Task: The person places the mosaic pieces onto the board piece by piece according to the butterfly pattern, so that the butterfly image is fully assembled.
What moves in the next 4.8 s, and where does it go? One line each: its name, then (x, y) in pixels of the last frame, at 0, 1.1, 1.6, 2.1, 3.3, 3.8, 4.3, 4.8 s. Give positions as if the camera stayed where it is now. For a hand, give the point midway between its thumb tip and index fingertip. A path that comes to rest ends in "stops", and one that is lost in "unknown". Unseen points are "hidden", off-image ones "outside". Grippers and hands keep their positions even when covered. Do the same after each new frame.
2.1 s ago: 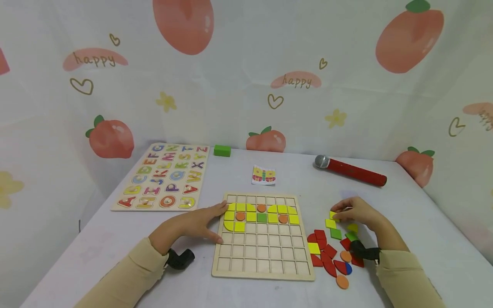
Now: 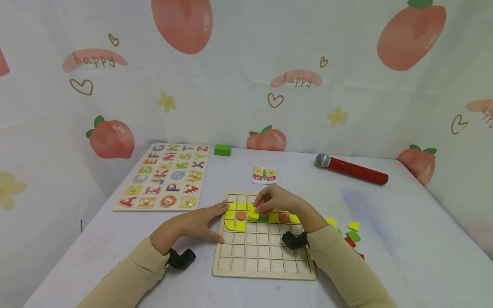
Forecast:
yellow square tile: (254, 214) (252, 226) stops
green square tile: (339, 232) (339, 232) (339, 232) (339, 232) (335, 232) (311, 224) (280, 220) (263, 225)
right hand: (253, 212) (253, 223) (288, 215) (320, 226) (333, 231) (309, 221) (278, 219) (261, 224)

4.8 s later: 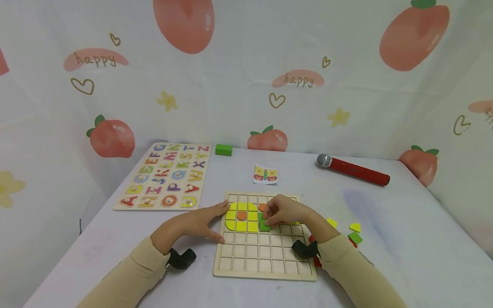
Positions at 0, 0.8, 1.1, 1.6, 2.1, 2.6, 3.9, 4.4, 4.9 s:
yellow square tile: (332, 222) (332, 222) (332, 222) (332, 222) (332, 222) (331, 225) (278, 223) (276, 228) (275, 228)
right hand: (262, 224) (261, 226) (264, 226) (291, 218) (323, 220) (328, 227) (277, 221) (272, 225) (274, 226)

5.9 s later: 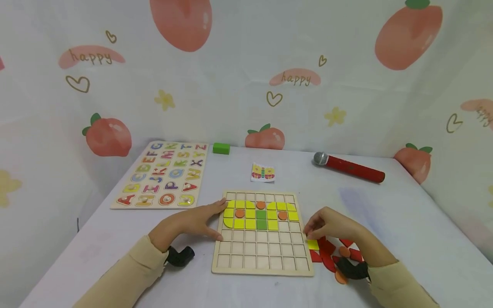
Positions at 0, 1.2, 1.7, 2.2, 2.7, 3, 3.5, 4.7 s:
yellow square tile: (313, 245) (313, 244) (312, 234) (290, 218) (284, 225) stops
right hand: (304, 238) (312, 248) (311, 233) (290, 218) (284, 223) (284, 224) (301, 218) (350, 226)

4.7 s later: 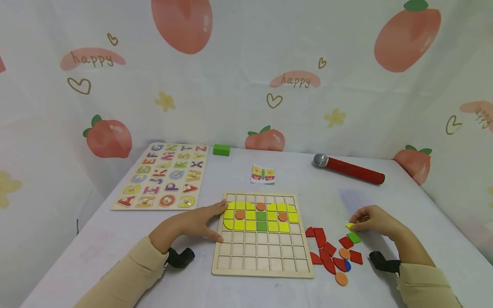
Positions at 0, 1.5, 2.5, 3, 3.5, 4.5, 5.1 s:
yellow quarter-circle tile: (351, 226) (310, 217) (295, 227) stops
red quarter-circle tile: (310, 232) (310, 232) (310, 232) (309, 231) (310, 224) (242, 228) (227, 236)
right hand: (351, 227) (307, 217) (298, 227) (307, 234) (304, 225) (236, 225) (225, 235)

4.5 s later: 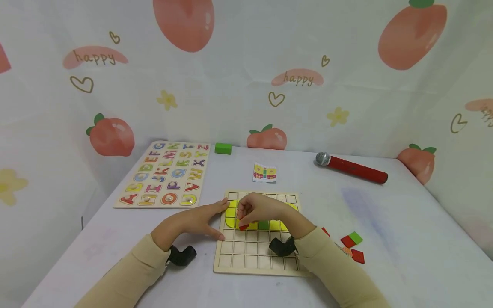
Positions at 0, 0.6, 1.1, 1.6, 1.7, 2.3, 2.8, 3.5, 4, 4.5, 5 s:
red quarter-circle tile: (243, 227) (229, 235) stops
red square tile: (325, 232) (325, 232) (325, 232) (325, 232) (325, 232) (325, 232) (321, 233) (315, 227) (270, 223) (241, 232) (240, 235)
right hand: (237, 224) (226, 233) (226, 235) (250, 222) (263, 219) (314, 229) (320, 237) (312, 227) (266, 222) (239, 230) (238, 234)

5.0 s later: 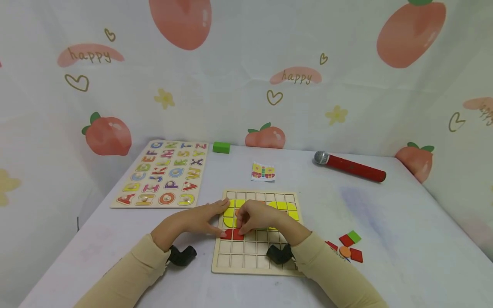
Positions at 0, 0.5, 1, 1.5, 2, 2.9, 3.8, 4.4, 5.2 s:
red square tile: (331, 248) (331, 248) (331, 248) (331, 248) (331, 247) (306, 233) (252, 229) (250, 235) (250, 235)
right hand: (236, 234) (252, 231) (296, 233) (322, 247) (329, 251) (302, 235) (250, 229) (249, 234) (270, 225)

